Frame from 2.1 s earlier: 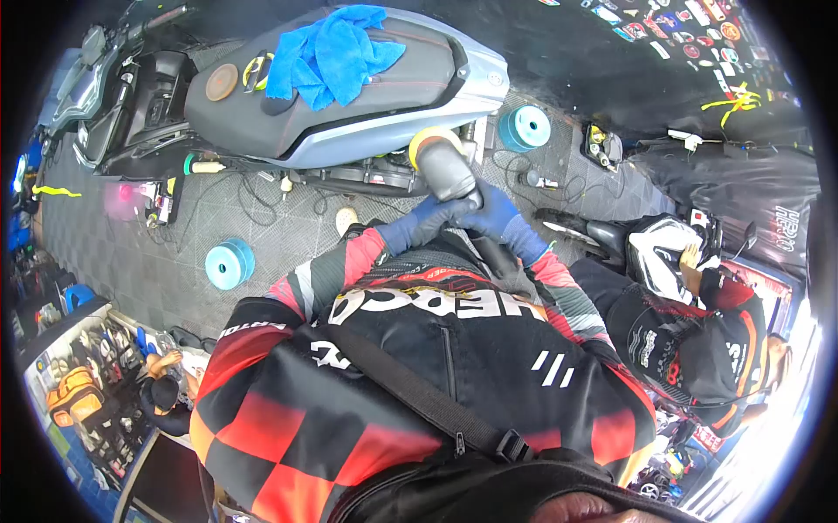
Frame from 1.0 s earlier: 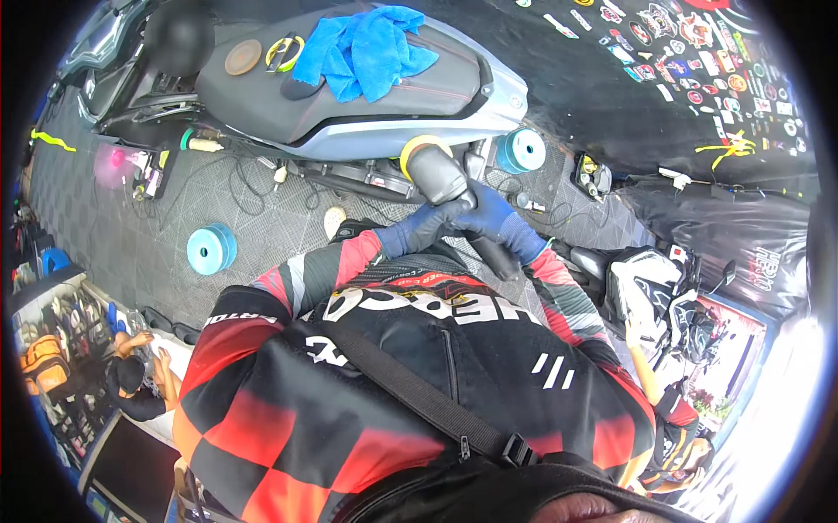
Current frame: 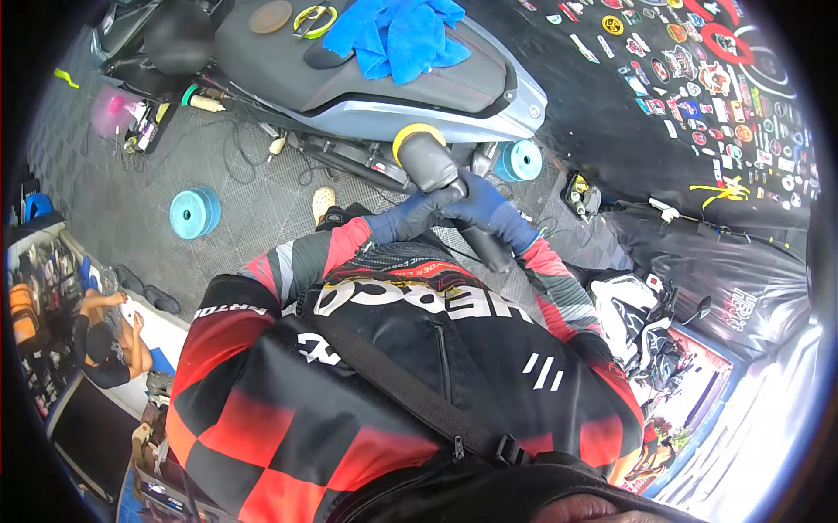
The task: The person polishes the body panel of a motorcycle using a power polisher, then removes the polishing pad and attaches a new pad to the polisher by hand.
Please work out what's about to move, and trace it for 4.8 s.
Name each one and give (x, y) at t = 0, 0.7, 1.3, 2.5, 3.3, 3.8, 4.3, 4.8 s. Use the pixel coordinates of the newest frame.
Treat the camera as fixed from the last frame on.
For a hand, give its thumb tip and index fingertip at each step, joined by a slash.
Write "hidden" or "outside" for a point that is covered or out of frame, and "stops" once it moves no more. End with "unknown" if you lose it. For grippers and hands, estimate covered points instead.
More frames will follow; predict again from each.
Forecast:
black power polisher with yellow pad: (443, 180) (430, 177) (406, 167) (347, 165) (386, 165) (409, 172) (439, 180) (504, 188)
left hand: (456, 189)/(465, 185) (445, 184)/(455, 179) (414, 171)/(428, 162) (359, 162)/(375, 156) (399, 167)/(413, 163) (417, 174)/(432, 168) (449, 185)/(457, 177) (517, 202)/(518, 195)
right hand: (440, 206)/(451, 166) (426, 204)/(436, 163) (404, 196)/(413, 157) (350, 191)/(361, 151) (383, 194)/(403, 157) (405, 201)/(424, 163) (436, 206)/(453, 171) (492, 212)/(501, 186)

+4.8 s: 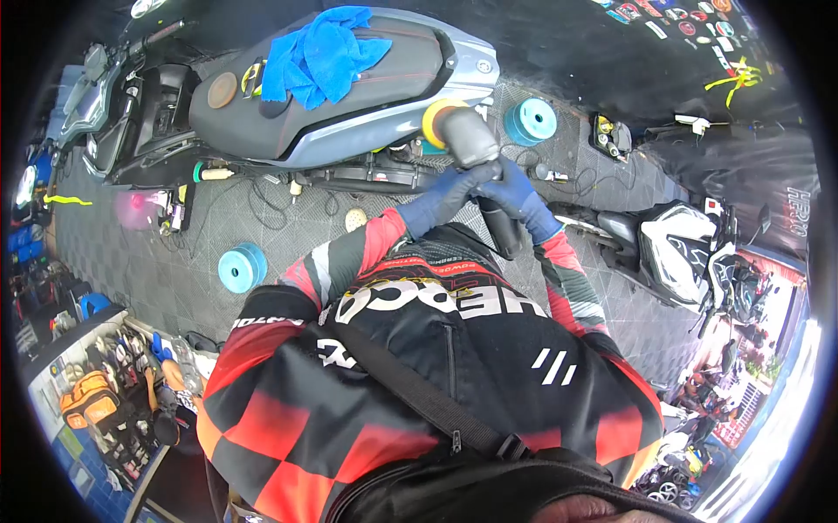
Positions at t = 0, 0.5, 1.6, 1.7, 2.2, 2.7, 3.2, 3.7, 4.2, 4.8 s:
black power polisher with yellow pad: (477, 157) (448, 165) (453, 163) (486, 154) (406, 173) (306, 196) (464, 159) (420, 163) (315, 198) (328, 187)
left hand: (492, 167)/(496, 159) (468, 178)/(474, 172) (469, 171)/(479, 167) (506, 168)/(510, 167) (427, 184)/(437, 178) (321, 199)/(338, 186) (481, 173)/(489, 170) (439, 180)/(448, 172) (333, 199)/(350, 186) (349, 189)/(369, 179)
right hand: (473, 186)/(477, 156) (449, 193)/(454, 163) (452, 194)/(461, 158) (483, 186)/(485, 159) (410, 205)/(419, 164) (320, 222)/(324, 175) (463, 195)/(473, 160) (422, 197)/(432, 155) (332, 222)/(339, 181) (351, 213)/(357, 168)

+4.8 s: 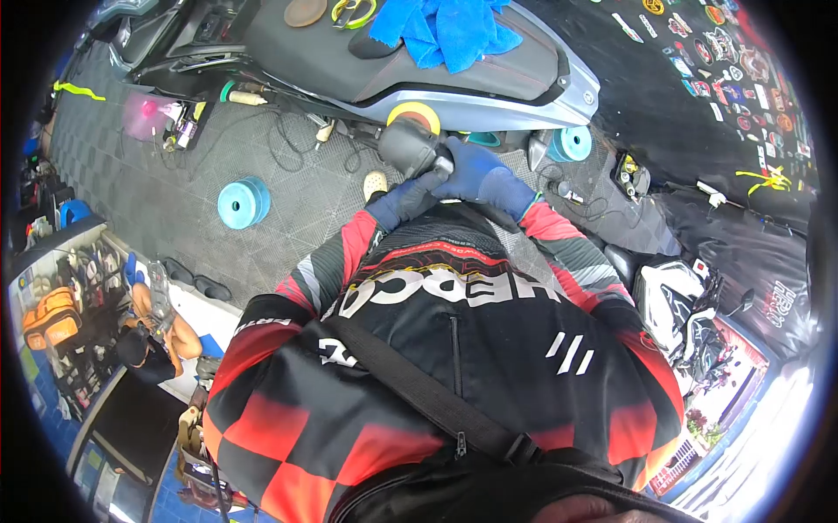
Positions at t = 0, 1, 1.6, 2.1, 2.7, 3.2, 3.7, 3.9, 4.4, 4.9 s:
black power polisher with yellow pad: (418, 154) (585, 181) (452, 159) (415, 160) (620, 176) (645, 137) (636, 68) (630, 62) (621, 41) (608, 36)
left hand: (445, 165)/(460, 161) (601, 201)/(595, 199) (473, 172)/(481, 164) (424, 176)/(435, 174) (631, 176)/(632, 174) (650, 128)/(652, 134) (634, 60)/(641, 67) (628, 59)/(635, 60) (621, 33)/(613, 28) (616, 33)/(605, 29)
right hand: (437, 188)/(450, 145) (573, 204)/(575, 178) (454, 190)/(469, 149) (431, 193)/(444, 154) (620, 191)/(616, 162) (651, 148)/(629, 120) (640, 62)/(624, 69) (650, 74)/(623, 64) (634, 46)/(615, 47) (622, 45)/(599, 45)

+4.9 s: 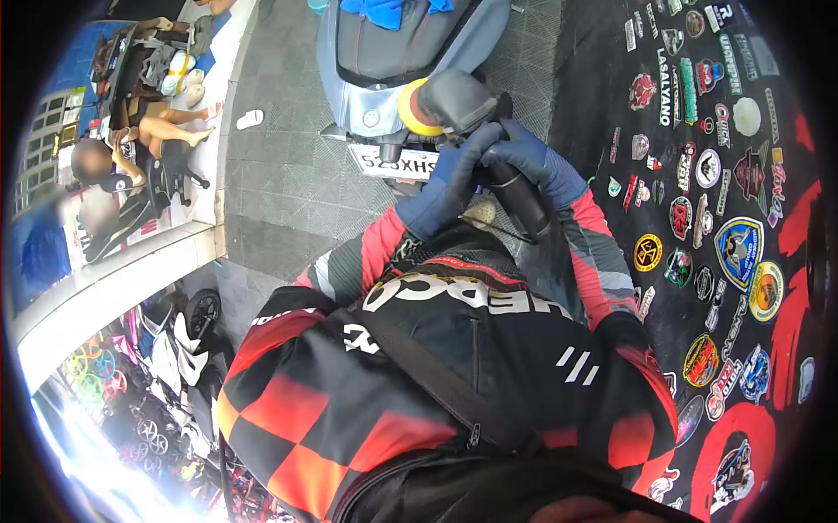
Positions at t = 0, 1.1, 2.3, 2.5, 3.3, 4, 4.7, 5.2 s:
black power polisher with yellow pad: (484, 128) (506, 96) (515, 82) (518, 78) (526, 74) (537, 51) (526, 37) (497, 77)
left hand: (493, 132)/(501, 128) (520, 96)/(521, 91) (523, 78)/(535, 83) (527, 77)/(537, 83) (534, 72)/(543, 78) (545, 48)/(553, 54) (538, 29)/(542, 32) (504, 73)/(514, 73)
right hand: (484, 153)/(471, 131) (507, 120)/(499, 95) (518, 101)/(510, 91) (519, 92)/(512, 87) (526, 88)/(520, 85) (543, 54)/(534, 54) (534, 47)/(522, 49) (500, 105)/(493, 93)

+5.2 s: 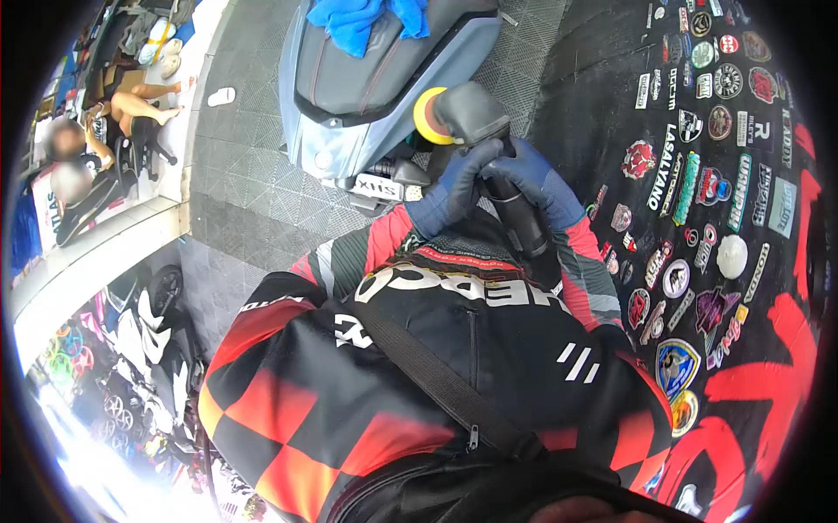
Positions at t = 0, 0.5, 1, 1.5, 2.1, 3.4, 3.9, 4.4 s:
black power polisher with yellow pad: (486, 140) (492, 163) (466, 162) (471, 175) (507, 128) (492, 74) (429, 163) (506, 60)
left hand: (495, 143)/(505, 141) (467, 214)/(477, 203) (345, 261)/(341, 268) (383, 287)/(378, 283) (456, 214)/(457, 186) (509, 73)/(494, 62) (444, 173)/(427, 144) (519, 55)/(514, 51)
right hand: (482, 174)/(478, 151) (478, 163)/(464, 168) (474, 142)/(452, 154) (473, 150)/(460, 160) (512, 115)/(500, 125) (506, 96)/(490, 80) (451, 193)/(432, 148) (511, 74)/(503, 70)

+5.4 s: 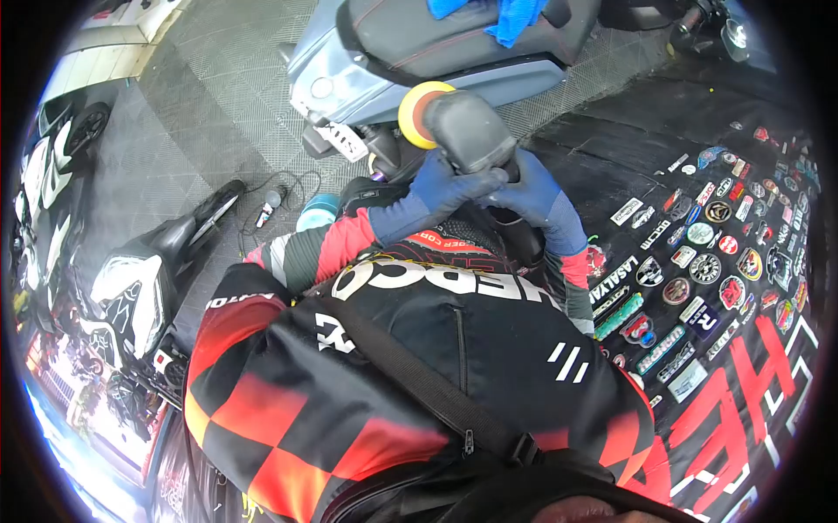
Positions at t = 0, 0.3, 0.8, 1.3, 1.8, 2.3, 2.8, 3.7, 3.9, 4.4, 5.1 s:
black power polisher with yellow pad: (478, 152) (564, 120) (505, 136) (432, 167) (577, 124) (563, 130) (525, 148) (555, 136) (545, 134) (499, 153) (534, 136)
left hand: (496, 168)/(493, 146) (590, 128)/(579, 115) (530, 158)/(521, 132) (459, 199)/(451, 139) (597, 139)/(588, 129) (593, 152)/(582, 129) (543, 168)/(538, 153) (586, 158)/(579, 143) (572, 155)/(557, 136) (518, 191)/(513, 149) (557, 160)/(535, 126)
right hand: (482, 193)/(479, 151) (559, 150)/(555, 132) (510, 171)/(505, 136) (444, 212)/(446, 159) (569, 149)/(562, 134) (556, 155)/(555, 133) (518, 175)/(516, 151) (544, 148)/(532, 137) (544, 149)/(533, 135) (487, 171)/(477, 160) (535, 154)/(528, 139)

